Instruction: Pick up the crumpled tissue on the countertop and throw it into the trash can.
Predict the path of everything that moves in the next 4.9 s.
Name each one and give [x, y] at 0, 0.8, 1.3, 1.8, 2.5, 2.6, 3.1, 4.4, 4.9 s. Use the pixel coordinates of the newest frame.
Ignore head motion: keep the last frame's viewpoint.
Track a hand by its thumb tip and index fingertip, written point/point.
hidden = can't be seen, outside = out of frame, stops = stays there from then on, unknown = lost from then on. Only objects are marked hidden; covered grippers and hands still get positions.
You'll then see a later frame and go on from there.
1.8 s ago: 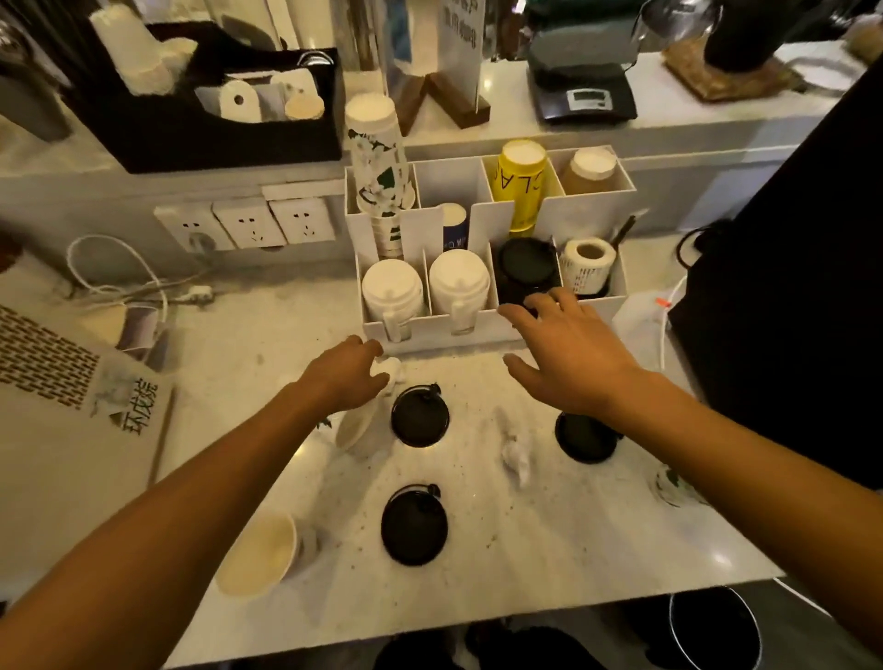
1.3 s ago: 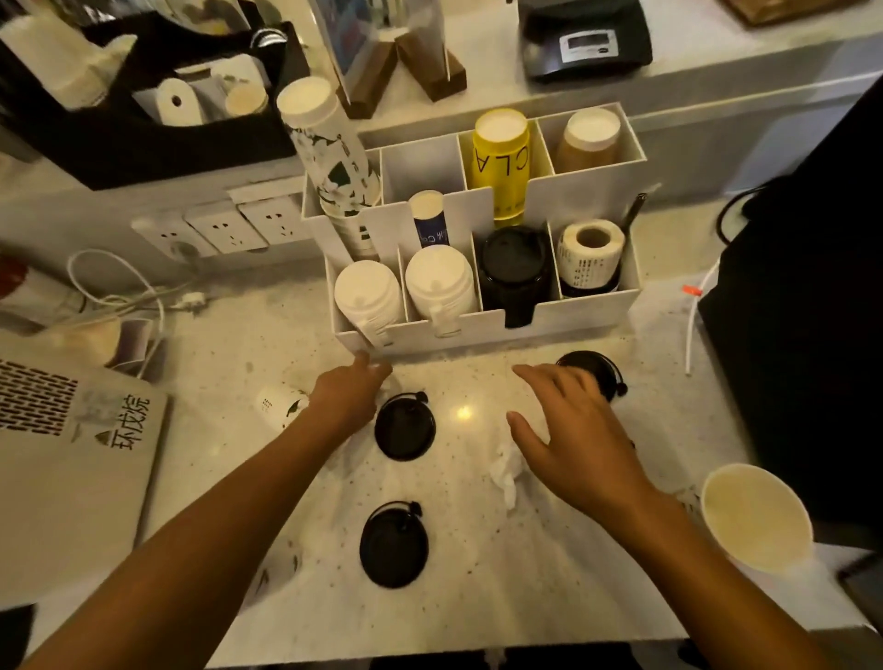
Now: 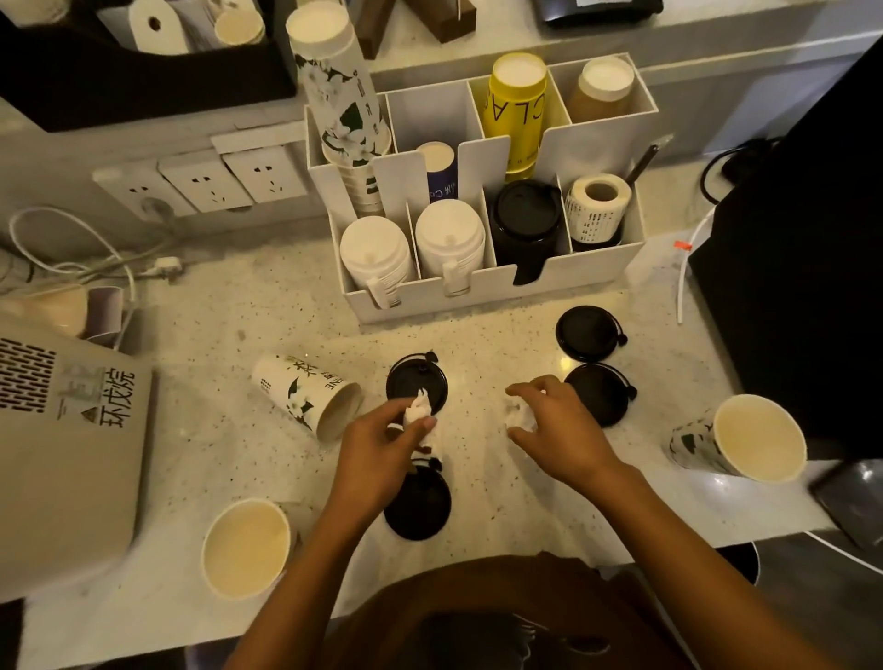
crumpled white tissue: [417, 409] [438, 446] [439, 474] [454, 512] outside outside outside [711, 534] [667, 539]
crumpled white tissue: [519, 414] [549, 442] [597, 443] [645, 581] outside outside outside [816, 618] [814, 622]
left hand: [430, 417]/[433, 403] [457, 443]/[461, 429] [440, 481]/[468, 464] [477, 565]/[481, 536] outside outside outside [760, 563]/[775, 565] [707, 562]/[704, 554]
right hand: [508, 427]/[509, 385] [553, 451]/[548, 431] [603, 452]/[593, 427] [647, 598]/[641, 562] outside outside outside [811, 622]/[816, 613] [810, 621]/[815, 613]

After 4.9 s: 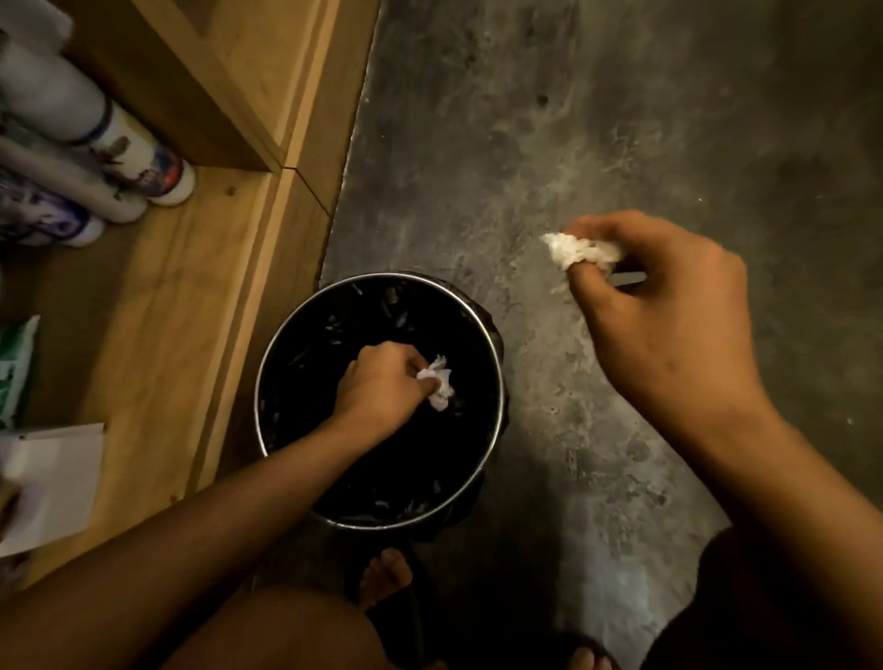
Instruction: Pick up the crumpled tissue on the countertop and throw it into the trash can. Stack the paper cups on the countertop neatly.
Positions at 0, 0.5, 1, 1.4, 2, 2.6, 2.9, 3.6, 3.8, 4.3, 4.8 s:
crumpled white tissue: [437, 381] [428, 408] [428, 408] [428, 408] [428, 408] hidden hidden hidden hidden hidden hidden
crumpled white tissue: [579, 251] [566, 248] [362, 397] [368, 406] [381, 427] hidden hidden hidden hidden hidden hidden
left hand: [440, 380]/[428, 374] [441, 380]/[421, 370] [310, 431]/[270, 356] [272, 457]/[230, 372] [317, 405]/[276, 327] unknown
right hand: [576, 258]/[560, 229] [563, 255]/[546, 226] [372, 412]/[369, 380] [361, 410]/[363, 383] [478, 335]/[495, 270] unknown

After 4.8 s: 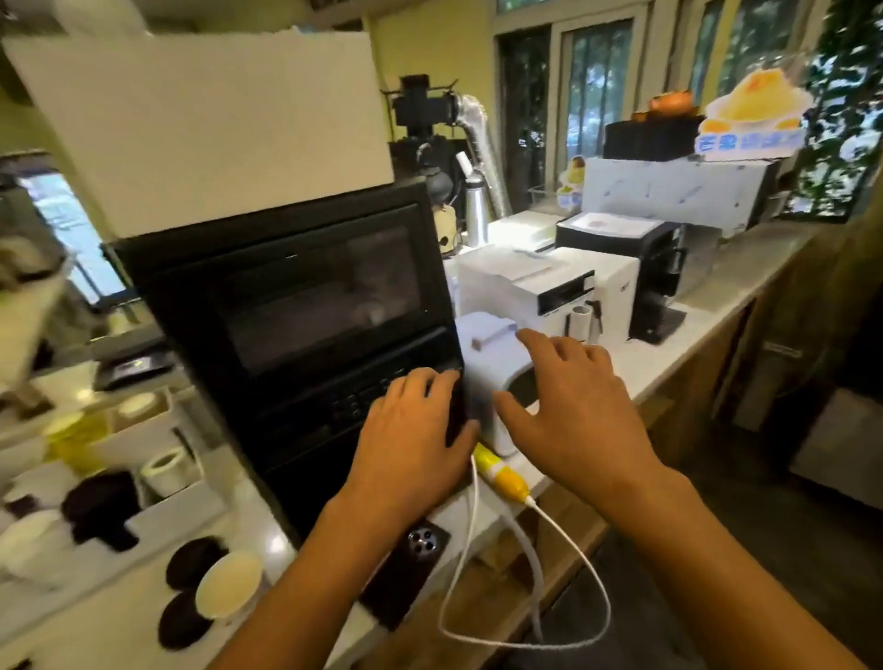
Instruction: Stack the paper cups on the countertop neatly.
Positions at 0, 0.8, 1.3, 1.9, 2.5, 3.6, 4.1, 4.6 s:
left hand: [463, 424]/[440, 371] outside outside outside outside outside outside outside
right hand: [478, 391]/[503, 330] outside outside outside outside outside outside outside

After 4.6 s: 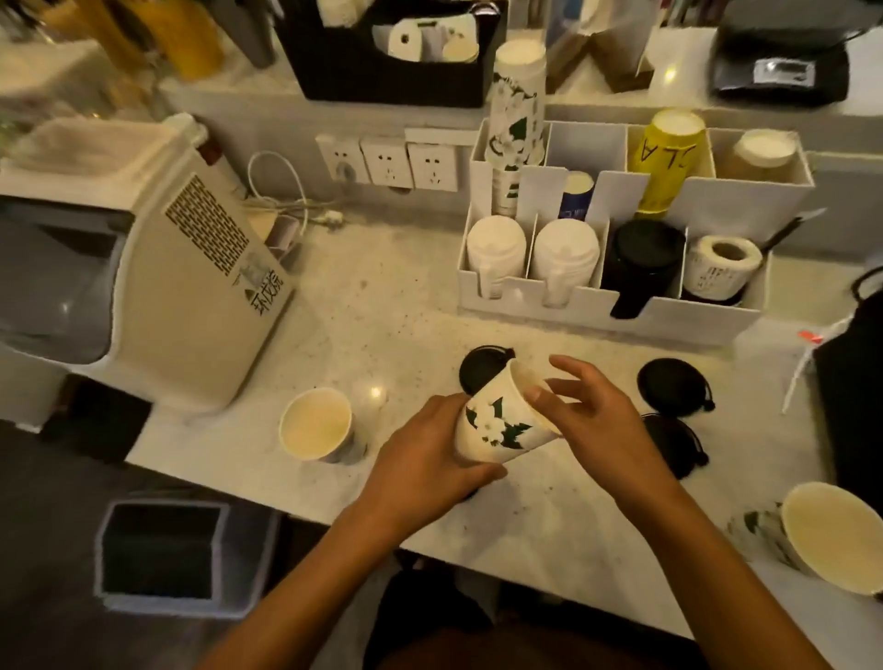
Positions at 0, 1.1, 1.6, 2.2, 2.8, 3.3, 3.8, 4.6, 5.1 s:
white floral paper cup: [505, 416] [508, 431] [536, 411] [534, 409] [529, 430] [533, 439] [553, 430] [562, 447] [579, 445]
white floral paper cup: [322, 427] [321, 431] [378, 430] [446, 444] [469, 452] [504, 464] [529, 471] [568, 482] hidden
left hand: [508, 468]/[483, 403] [366, 459]/[291, 423] [408, 460]/[354, 410] [470, 485]/[424, 411] [496, 498]/[450, 414] [542, 499]/[497, 421] [599, 472]/[574, 441] [613, 493]/[578, 418] [606, 414]/[590, 370]
right hand: [530, 386]/[544, 351] [555, 387]/[558, 356] [602, 378]/[595, 344] [589, 363]/[578, 354] [549, 369]/[563, 399] [527, 390]/[565, 392] [536, 415]/[563, 398] [594, 396]/[582, 398] [596, 398]/[582, 409]

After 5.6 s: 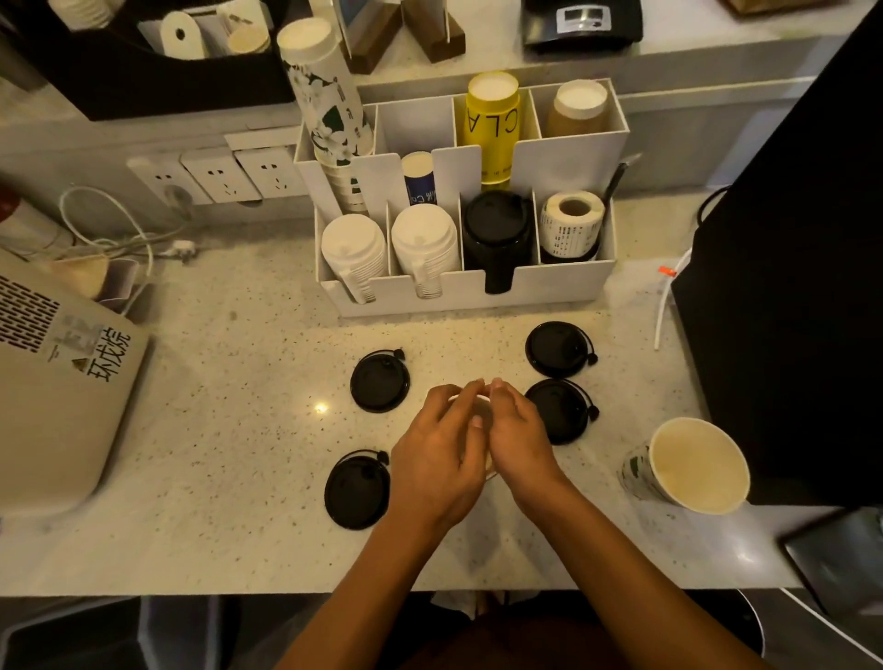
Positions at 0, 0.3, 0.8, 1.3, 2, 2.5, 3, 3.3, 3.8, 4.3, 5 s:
white floral paper cup: [483, 431] [476, 434] [463, 433] [463, 433] [463, 433] [463, 433] [463, 433] [455, 443] [462, 452] [483, 460] [489, 453]
white floral paper cup: [687, 466] [687, 466] [687, 466] [680, 464] [632, 465] [580, 511] [574, 426] [558, 409] [524, 409] [513, 423] [507, 426]
left hand: [479, 417]/[478, 374] [512, 442]/[487, 372] [521, 457]/[467, 367] [521, 462]/[457, 392] [520, 476]/[436, 390] [557, 576]/[546, 506] [432, 499]/[388, 433] [503, 502]/[439, 409] [493, 496]/[448, 425] [504, 507]/[461, 429] [512, 498]/[458, 431]
right hand: [495, 377]/[467, 383] [510, 382]/[481, 384] [650, 459]/[646, 421] [642, 498]/[705, 406] [705, 468]/[696, 409] [670, 510]/[618, 405] [658, 411]/[630, 370] [631, 406]/[621, 355] [580, 398]/[581, 337] [524, 413]/[527, 356] [488, 433]/[500, 376]

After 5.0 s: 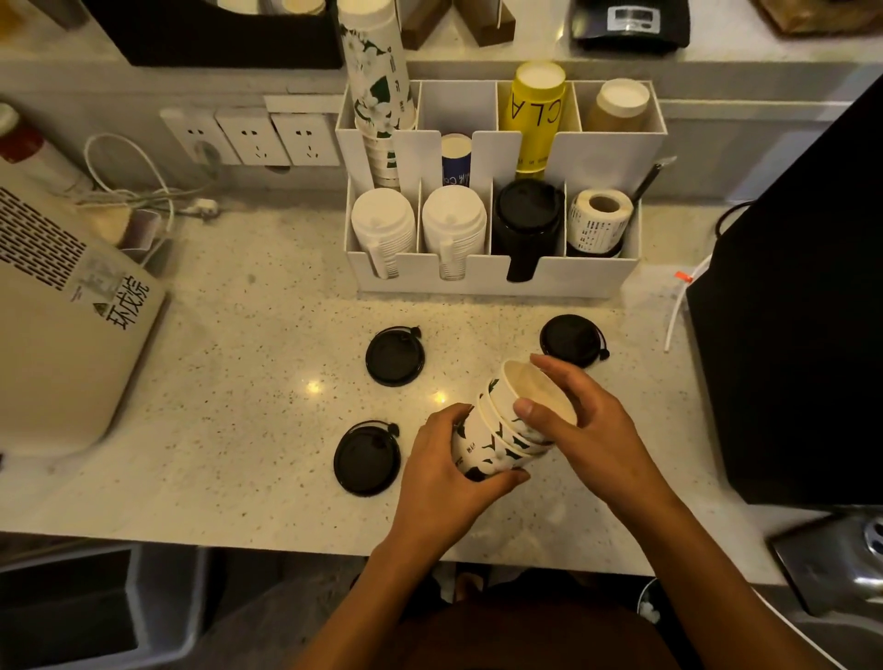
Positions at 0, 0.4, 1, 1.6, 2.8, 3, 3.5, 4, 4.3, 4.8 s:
white floral paper cup: [483, 449] [482, 440] hidden hidden hidden hidden hidden [467, 407] [456, 381] [456, 331]
white floral paper cup: [528, 405] [521, 398] [489, 398] [465, 395] [501, 420] [499, 408] [490, 411] [474, 448] [470, 447] hidden
left hand: [530, 471]/[481, 405] [530, 463]/[489, 400] [528, 436]/[486, 385] [507, 432]/[473, 394] [487, 352]/[494, 371] [483, 344]/[494, 365] [490, 350]/[484, 374] [465, 374]/[507, 427] [476, 391]/[482, 396] [485, 357]/[466, 349]
right hand: [519, 403]/[531, 353] [535, 381]/[534, 343] [457, 396]/[473, 342] [438, 389]/[458, 365] [514, 342]/[498, 388] [520, 341]/[503, 381] [513, 350]/[508, 383] [500, 389]/[477, 370] [492, 363]/[484, 357] [490, 339]/[480, 327]

